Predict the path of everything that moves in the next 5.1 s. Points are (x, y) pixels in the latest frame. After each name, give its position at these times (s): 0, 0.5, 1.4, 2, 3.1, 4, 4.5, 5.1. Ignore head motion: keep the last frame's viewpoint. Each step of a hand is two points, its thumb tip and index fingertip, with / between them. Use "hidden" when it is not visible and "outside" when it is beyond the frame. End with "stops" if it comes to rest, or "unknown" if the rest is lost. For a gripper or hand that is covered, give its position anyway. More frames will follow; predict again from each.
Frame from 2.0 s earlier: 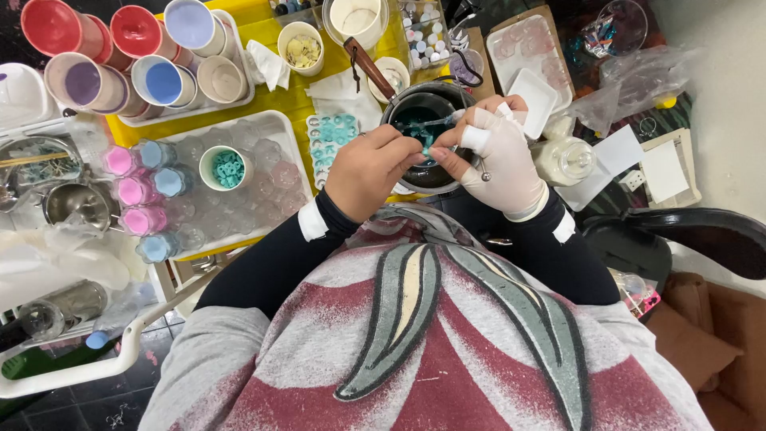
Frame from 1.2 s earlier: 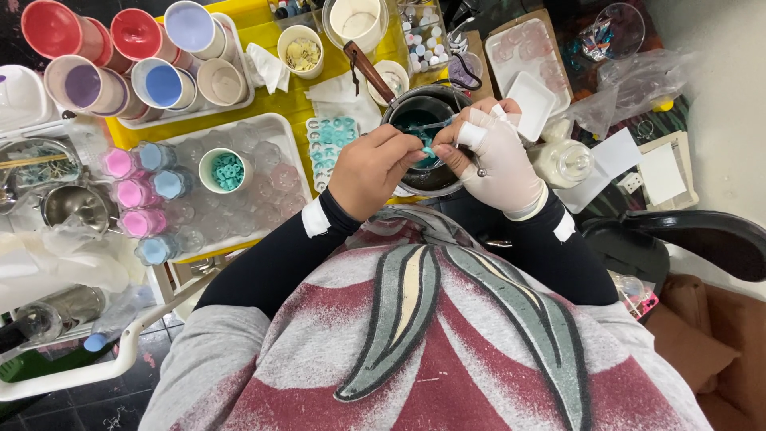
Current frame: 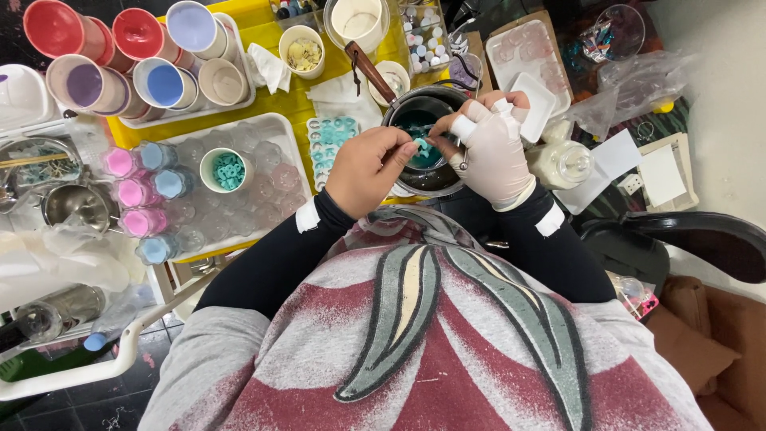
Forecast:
small teal molded letter: (421, 145) (421, 146) (427, 150) (427, 149) (431, 151) stops
thin metal rod with ball end: (464, 122) (466, 126) (481, 125) (479, 127) (487, 128) (475, 130) stops
left hand: (414, 149)/(409, 147) (414, 148)/(407, 146) (426, 157)/(427, 157) (424, 156)/(427, 157) (424, 157)/(430, 162) (428, 167)/(429, 164) (429, 166)/(432, 163) (425, 166)/(421, 160)
right hand: (434, 142)/(437, 134) (422, 162)/(424, 133) (436, 155)/(433, 143) (436, 152)/(431, 138) (440, 155)/(438, 146) (434, 152)/(438, 153) (437, 147)/(447, 152) (430, 166)/(431, 147)

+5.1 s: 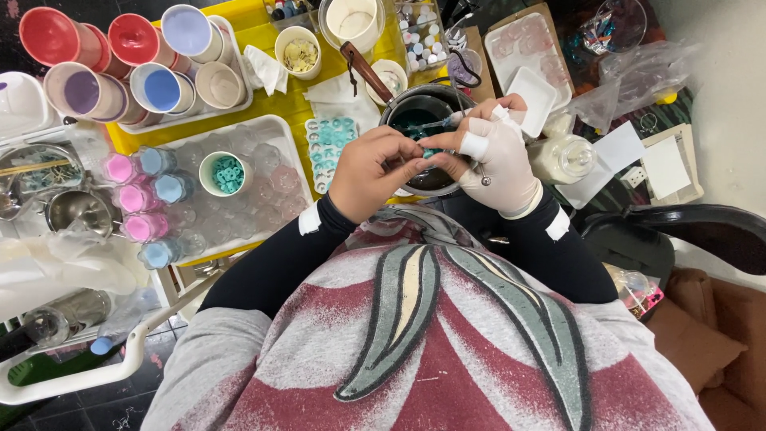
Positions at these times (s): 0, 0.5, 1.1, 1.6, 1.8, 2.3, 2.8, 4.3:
small teal molded letter: (427, 153) (427, 153) (428, 163) (427, 160) (427, 157) (429, 158) (411, 153) hidden
thin metal rod with ball end: (470, 129) (472, 120) (471, 132) (476, 129) (479, 127) (470, 129) (484, 128) (470, 148)
left hand: (422, 165)/(417, 159) (423, 163)/(418, 160) (419, 170)/(418, 169) (419, 168)/(413, 170) (417, 166)/(415, 165) (416, 156)/(422, 155) (408, 168)/(409, 163) (342, 166)/(308, 124)
right hand: (426, 164)/(427, 145) (442, 144)/(440, 136) (431, 170)/(422, 151) (429, 170)/(423, 148) (431, 166)/(425, 145) (434, 161)/(417, 143) (439, 138)/(446, 135) (441, 171)/(449, 169)

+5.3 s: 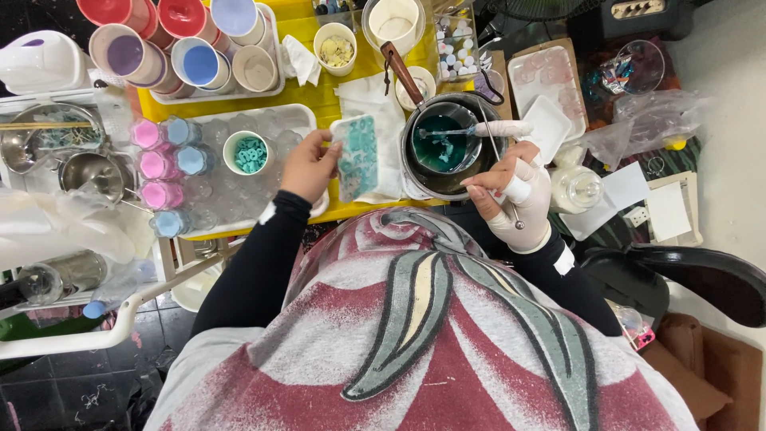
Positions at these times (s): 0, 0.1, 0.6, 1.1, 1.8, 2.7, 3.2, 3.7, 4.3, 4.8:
white silicone alphabet mold: (356, 157) (347, 152) (386, 110) (424, 117) (431, 112) (420, 111) (372, 112) (353, 149) (359, 155) (363, 150)
small teal molded letter: hidden hidden hidden hidden hidden (432, 162) (454, 161) (468, 190) (469, 186) (450, 181)
thin metal rod with ball end: (500, 165) (500, 164) (472, 131) (495, 147) (492, 163) (480, 151) (509, 159) (543, 161) (544, 162) (524, 153)
left hand: (338, 145)/(335, 141) (329, 145)/(330, 141) (367, 147)/(357, 125) (404, 157)/(394, 136) (405, 159)/(395, 141) (396, 162)/(385, 143) (346, 141)/(335, 127) (330, 133)/(337, 128) (346, 129)/(338, 126) (431, 189)/(447, 154)
right hand: (467, 185)/(469, 186) (466, 185)/(468, 185) (409, 174)/(416, 130) (430, 168)/(452, 133) (431, 166)/(450, 147) (422, 164)/(446, 158) (446, 162)/(468, 164) (476, 193)/(469, 201) (474, 193)/(464, 200) (459, 184)/(455, 198)

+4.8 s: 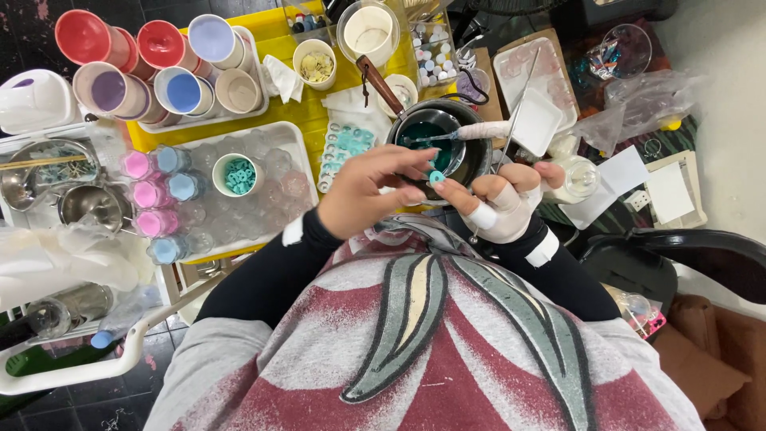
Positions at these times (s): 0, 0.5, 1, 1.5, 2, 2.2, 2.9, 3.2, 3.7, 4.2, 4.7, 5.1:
small teal molded letter: (437, 178) (436, 181) (438, 169) (421, 149) (427, 160) (436, 162) (439, 167) (436, 163) (434, 169) (436, 171) (434, 166) (439, 172)
thin metal rod with ball end: (507, 144) (511, 144) (520, 134) (505, 140) (490, 137) (494, 141) (498, 140) (497, 133) (485, 136) stops
left hand: (418, 187)/(431, 152) (436, 193)/(446, 170) (435, 181)/(445, 157) (420, 162)/(427, 134) (420, 167)/(401, 103) (428, 163)/(410, 104) (432, 171)/(421, 113) (427, 165)/(412, 109) (427, 170)/(412, 109) (428, 170)/(413, 111) (424, 164)/(407, 116) (429, 169)/(415, 122)
right hand: (447, 180)/(443, 195) (468, 187)/(443, 177) (466, 171)/(450, 166) (456, 160)/(453, 151) (446, 159)/(445, 144) (456, 166)/(443, 153) (450, 166)/(449, 162) (449, 157)/(453, 147) (448, 164)/(435, 155) (445, 173)/(440, 165) stops

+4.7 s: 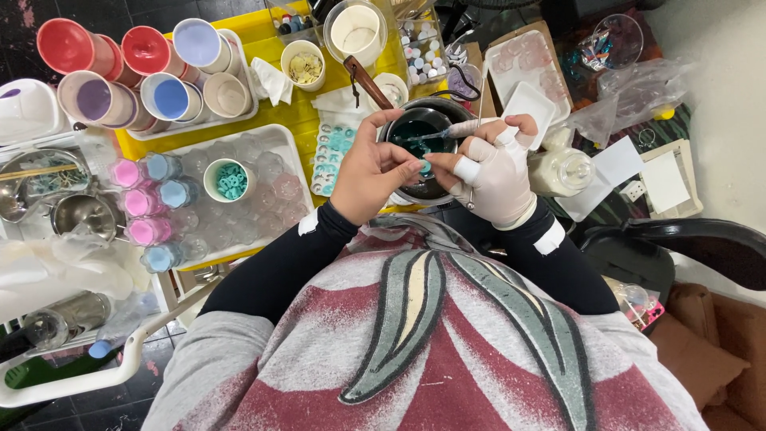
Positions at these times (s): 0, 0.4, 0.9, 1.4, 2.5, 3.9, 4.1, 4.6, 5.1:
small teal molded letter: (425, 166) (430, 172) (419, 163) (416, 172) (418, 169) (439, 197) (437, 198) (438, 210) (434, 221)
thin metal rod with ball end: (478, 136) (477, 134) (573, 172) (476, 168) (542, 148) (519, 144) (519, 141) (498, 152) (480, 155)
left hand: (415, 164)/(397, 116) (420, 169)/(405, 122) (415, 173)/(412, 140) (405, 169)/(417, 160) (412, 168)/(417, 146) (434, 188)/(448, 154) (432, 192)/(447, 155) (434, 203)/(450, 159) (435, 214)/(451, 158)
right hand: (437, 170)/(430, 159) (436, 172)/(431, 162) (599, 172)/(623, 151) (478, 168)/(475, 165) (591, 136)/(583, 125) (570, 117)/(548, 110) (572, 109)/(551, 102) (543, 110)/(520, 102) (515, 109)/(493, 104)

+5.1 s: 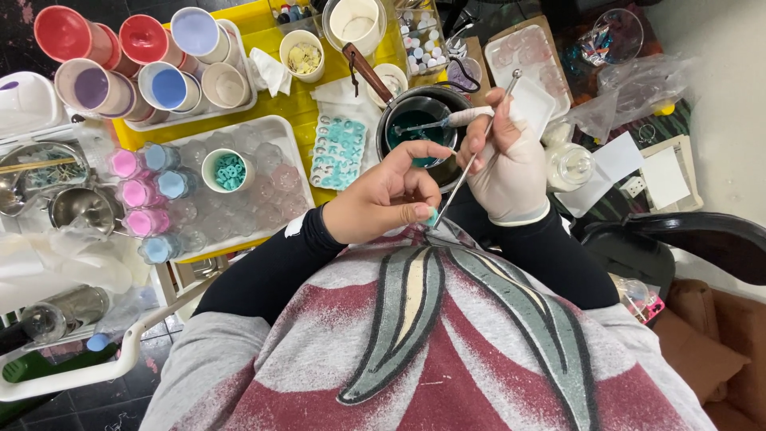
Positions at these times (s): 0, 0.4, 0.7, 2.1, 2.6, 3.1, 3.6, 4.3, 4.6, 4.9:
small teal molded letter: (430, 217) (431, 217) (431, 220) (430, 223) (430, 221) (428, 201) (435, 198) (436, 203) (438, 199) (426, 187)
thin metal rod with ball end: (476, 150) (475, 153) (474, 148) (459, 158) (471, 159) (519, 152) (474, 182) (465, 179) (475, 175) (535, 149)
left hand: (430, 210)/(446, 152) (429, 211)/(446, 148) (430, 215)/(446, 149) (429, 221)/(448, 148) (428, 217)/(441, 146) (423, 199)/(417, 123) (429, 196)/(420, 121) (430, 204)/(422, 125) (429, 198)/(433, 130) (417, 186)/(430, 138)
right hand: (512, 103)/(489, 98) (510, 105)/(488, 101) (507, 104)/(487, 98) (487, 111)/(470, 107) (505, 115)/(486, 111) (535, 177)/(531, 178) (432, 212)/(438, 190) (425, 228)/(424, 190) (422, 219)/(440, 191) (555, 153)/(565, 138)

